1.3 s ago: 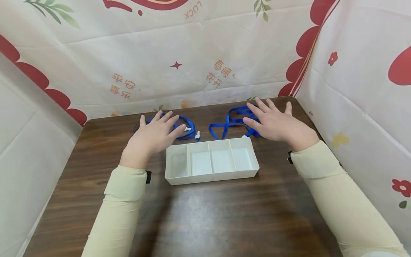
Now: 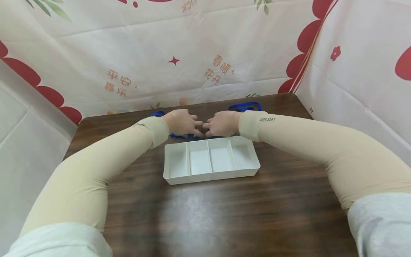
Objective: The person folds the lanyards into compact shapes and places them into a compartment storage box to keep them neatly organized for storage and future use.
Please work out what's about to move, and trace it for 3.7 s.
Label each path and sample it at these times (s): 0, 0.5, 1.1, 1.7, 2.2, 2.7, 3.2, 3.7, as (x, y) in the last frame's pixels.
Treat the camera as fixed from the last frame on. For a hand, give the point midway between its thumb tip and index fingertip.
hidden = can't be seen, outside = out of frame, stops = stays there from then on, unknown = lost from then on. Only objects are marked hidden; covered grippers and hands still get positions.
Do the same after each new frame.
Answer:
blue lanyard with white clip: (209, 136) (204, 137) (210, 128) (213, 127) (215, 120) (216, 117) (214, 99) (213, 81)
left hand: (202, 138) (201, 139) (198, 124) (210, 119) (208, 115) (197, 112) (196, 104) (199, 99)
right hand: (219, 135) (224, 136) (228, 129) (209, 124) (211, 117) (214, 114) (211, 92) (209, 63)

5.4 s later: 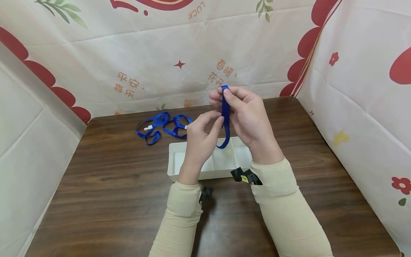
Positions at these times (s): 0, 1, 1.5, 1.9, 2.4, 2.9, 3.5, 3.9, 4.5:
blue lanyard with white clip: (225, 114) (224, 121) (212, 114) (212, 121) (221, 111) (222, 118) (221, 117) (224, 111) (226, 108)
left hand: (229, 116) (219, 109) (214, 107) (216, 105) (223, 120) (228, 119) (230, 123) (230, 127) (232, 136)
right hand: (227, 91) (224, 104) (224, 112) (224, 108) (231, 92) (226, 92) (221, 92) (223, 81) (224, 79)

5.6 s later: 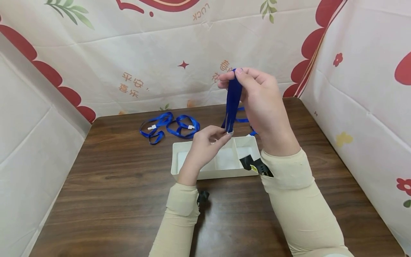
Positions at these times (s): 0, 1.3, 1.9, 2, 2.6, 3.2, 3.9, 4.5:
blue lanyard with white clip: (232, 102) (230, 108) (227, 114) (225, 116) (223, 117) (223, 117) (223, 119) (226, 117)
left hand: (235, 134) (222, 115) (224, 96) (225, 96) (223, 96) (222, 95) (222, 110) (226, 110)
right hand: (237, 73) (231, 83) (227, 91) (226, 94) (224, 95) (224, 95) (224, 98) (226, 94)

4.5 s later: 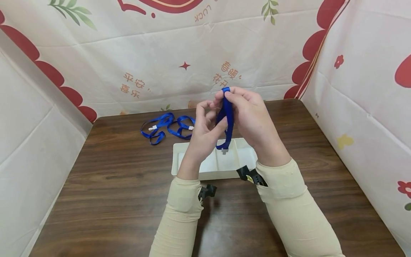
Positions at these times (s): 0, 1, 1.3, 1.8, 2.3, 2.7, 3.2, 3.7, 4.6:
blue lanyard with white clip: (227, 119) (229, 114) (230, 108) (232, 102) (235, 100) (235, 98) (233, 98) (235, 98) (229, 101)
left hand: (227, 111) (232, 121) (233, 127) (235, 129) (233, 130) (235, 128) (231, 131) (230, 133) (239, 139)
right hand: (228, 95) (233, 92) (232, 85) (234, 74) (237, 66) (237, 66) (236, 67) (241, 65) (229, 68)

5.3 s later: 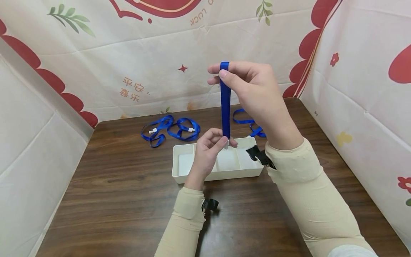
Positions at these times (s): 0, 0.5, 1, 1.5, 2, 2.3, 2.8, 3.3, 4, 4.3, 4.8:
blue lanyard with white clip: (225, 103) (225, 105) (225, 107) (225, 108) (225, 108) (229, 101) (231, 98) (226, 103) (232, 97) stops
left hand: (234, 137) (228, 125) (238, 126) (239, 133) (238, 129) (233, 131) (227, 128) (231, 126) (237, 136) (228, 130) (224, 129)
right hand: (221, 71) (220, 73) (217, 75) (216, 76) (217, 77) (225, 68) (227, 64) (221, 73) (227, 66) stops

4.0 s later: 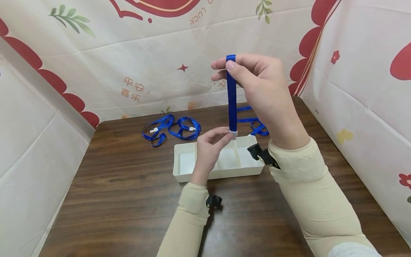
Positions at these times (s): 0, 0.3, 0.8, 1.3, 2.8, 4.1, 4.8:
blue lanyard with white clip: (232, 96) (230, 97) (230, 95) (227, 95) (229, 106) stops
left hand: (238, 134) (229, 129) (224, 128) (214, 126) (232, 92) (241, 107) (241, 128)
right hand: (226, 64) (227, 63) (226, 64) (227, 65) (220, 74) (225, 75) (227, 74)

